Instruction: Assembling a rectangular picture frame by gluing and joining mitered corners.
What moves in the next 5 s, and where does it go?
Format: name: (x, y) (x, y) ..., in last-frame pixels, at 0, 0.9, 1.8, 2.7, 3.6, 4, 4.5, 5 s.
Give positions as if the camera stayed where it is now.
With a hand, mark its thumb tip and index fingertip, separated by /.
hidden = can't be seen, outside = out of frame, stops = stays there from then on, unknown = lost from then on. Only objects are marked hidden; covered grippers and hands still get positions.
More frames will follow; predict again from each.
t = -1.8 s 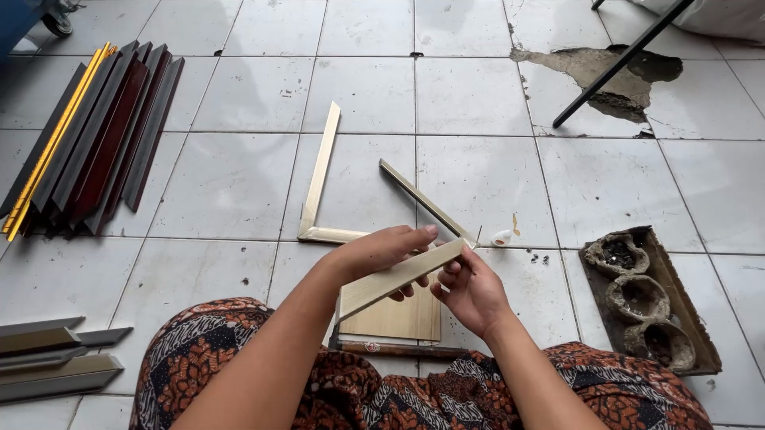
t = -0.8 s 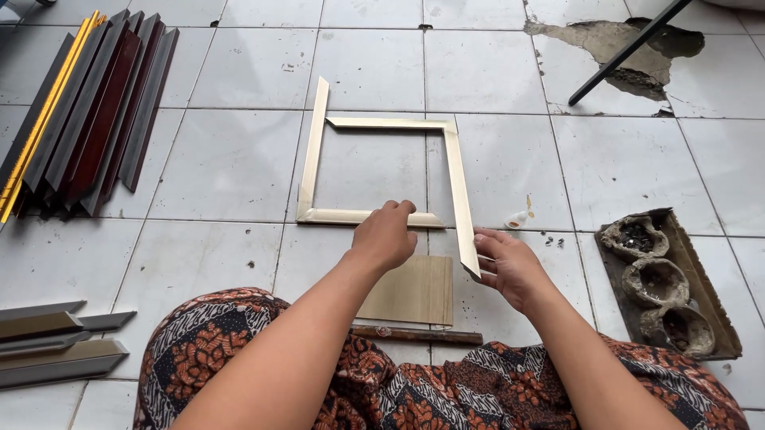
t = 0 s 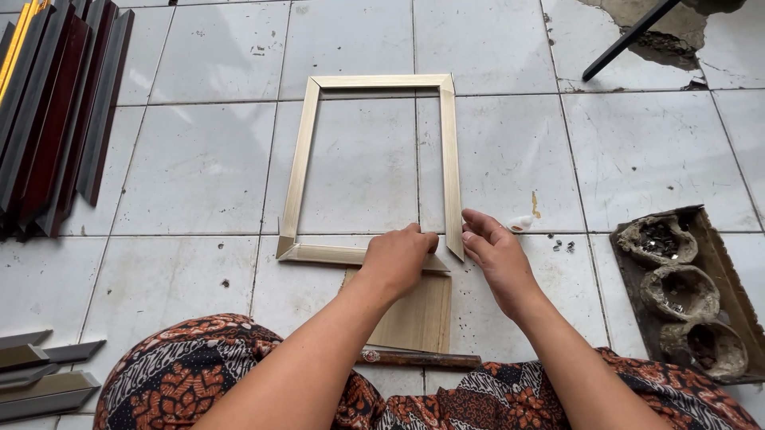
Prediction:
L-shaped cream frame half: (295, 185) (298, 190) (298, 192) (295, 194) (299, 195) (310, 198) (312, 197) (306, 193)
left hand: (412, 258)/(428, 246) (451, 256)/(451, 246) (417, 228)/(417, 232) (435, 240)/(428, 238) (406, 241)/(409, 244) (419, 256)/(416, 251) (424, 236)/(418, 245) (436, 243)/(415, 254)
right hand: (464, 236)/(466, 212) (479, 228)/(458, 230) (450, 240)/(454, 233) (448, 238)/(454, 232) (453, 240)/(458, 232) (456, 242)/(453, 251) (432, 257)/(447, 268) (423, 268)/(440, 261)

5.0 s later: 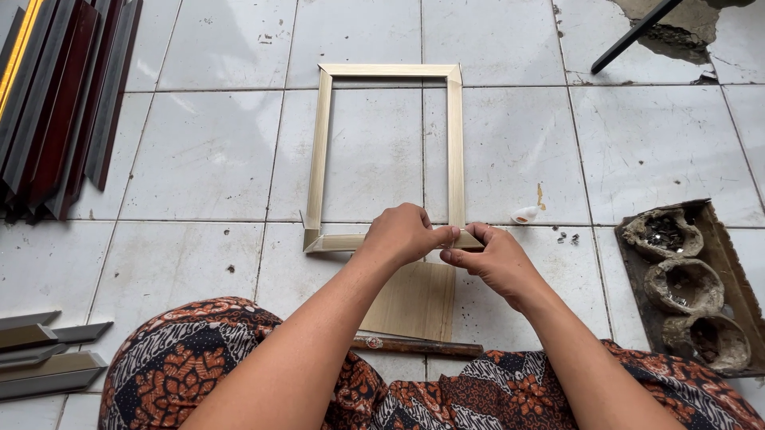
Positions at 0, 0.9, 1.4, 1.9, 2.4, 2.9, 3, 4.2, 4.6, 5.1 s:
L-shaped cream frame half: (317, 178) (296, 165) stops
left hand: (449, 232)/(426, 243) (435, 221)/(445, 208) (460, 239)/(458, 232) (458, 224)/(452, 226) (459, 239)/(460, 241) (455, 219)/(451, 226) (454, 218)/(449, 224) (452, 225)/(455, 236) (455, 228)/(453, 235) (440, 208)/(455, 231)
right hand: (435, 257)/(451, 251) (450, 240)/(463, 233) (484, 222)/(464, 208) (490, 218)/(468, 207) (483, 219)/(462, 210) (475, 219)/(459, 216) (462, 227)/(451, 221) (460, 223)/(460, 239) (467, 221)/(458, 234) (477, 208)/(468, 233)

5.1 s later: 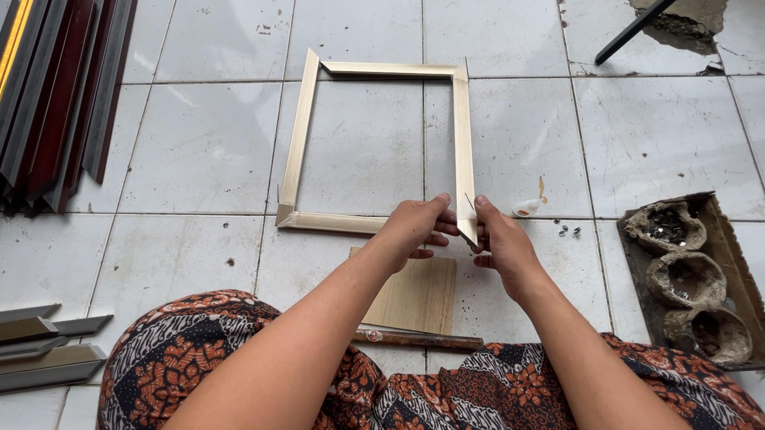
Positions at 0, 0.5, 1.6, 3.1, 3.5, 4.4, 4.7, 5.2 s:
left hand: (441, 199)/(456, 222) (461, 217)/(457, 230) (452, 212)/(450, 219) (458, 220)/(450, 222) (431, 209)/(452, 206) (427, 215)/(454, 227) (455, 224)/(459, 204) (453, 209)/(448, 211)
right hand: (479, 198)/(470, 225) (483, 206)/(467, 228) (477, 203)/(464, 234) stops

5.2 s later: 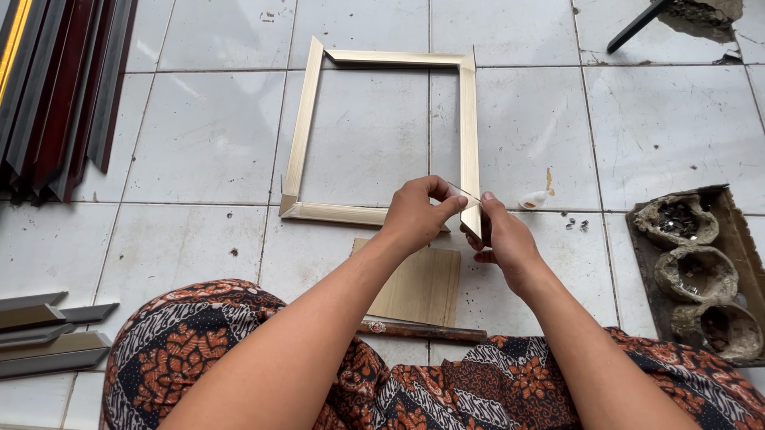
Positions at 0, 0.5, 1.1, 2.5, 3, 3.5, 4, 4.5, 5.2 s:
L-shaped cream frame half: (298, 145) (298, 145) (312, 147) (313, 148) (313, 145) (308, 143) stops
left hand: (458, 203)/(454, 205) (446, 208)/(442, 197) (430, 233)/(438, 219) (432, 235)/(440, 220) (431, 231)/(440, 217) (422, 228)/(433, 217) (426, 228)/(436, 214) stops
right hand: (488, 191)/(464, 228) (482, 197)/(468, 229) (471, 227)/(474, 220) stops

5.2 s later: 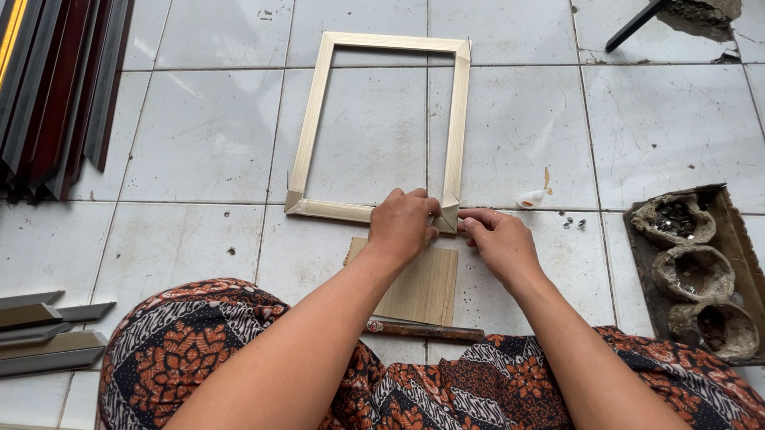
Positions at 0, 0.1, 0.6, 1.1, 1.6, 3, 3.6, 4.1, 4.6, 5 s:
L-shaped cream frame half: (306, 140) (306, 140) (308, 139) (307, 140) (307, 140) (304, 141) (304, 141) (275, 166) (272, 174) (270, 173)
L-shaped cream frame half: (457, 121) (457, 121) (459, 121) (459, 122) (459, 122) (455, 122) (455, 120) (414, 113) (409, 110) (406, 108)
small white glue bottle: (531, 198) (531, 198) (531, 198) (531, 198) (531, 198) (531, 198) (531, 198) (531, 198) (490, 223) (469, 236)
left hand: (428, 230)/(433, 215) (429, 229)/(434, 215) (431, 228)/(435, 213) (429, 227)/(432, 210) (429, 227)/(435, 214) (430, 229)/(454, 200) (436, 218)/(454, 219) (427, 215)/(441, 203) (428, 210)/(443, 201) (423, 209)/(442, 201)
right hand: (467, 226)/(459, 217) (468, 226)/(460, 217) (474, 240)/(461, 219) (473, 236)/(462, 218) (473, 236)/(462, 219) (470, 242)/(479, 207) (481, 240)/(483, 218) (548, 227)/(570, 200) (487, 234)/(496, 232) (468, 247)/(478, 248)

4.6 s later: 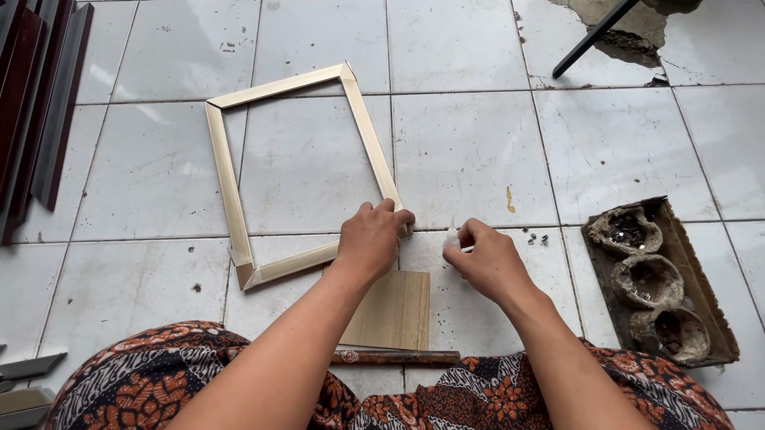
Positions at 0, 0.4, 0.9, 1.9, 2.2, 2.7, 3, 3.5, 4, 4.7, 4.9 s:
small white glue bottle: (452, 242) (433, 255) (431, 257) (430, 255) (429, 254) (430, 255) (434, 255) (482, 213) stops
left hand: (392, 232)/(406, 221) (388, 231)/(405, 222) (388, 234)/(406, 225) (387, 233)/(406, 225) (387, 234)/(406, 226) (386, 235)/(407, 225) (388, 234)/(406, 225) (394, 239)/(412, 231) (399, 241)/(412, 229) stops
right hand: (449, 253)/(459, 251) (432, 267)/(442, 267) (430, 270)/(442, 270) (433, 268)/(441, 271) (433, 268)/(440, 271) (435, 267)/(440, 271) (435, 268)/(443, 270) (483, 219)/(492, 209) (480, 224)/(487, 209) (465, 246)/(476, 230) (439, 249)/(446, 230)

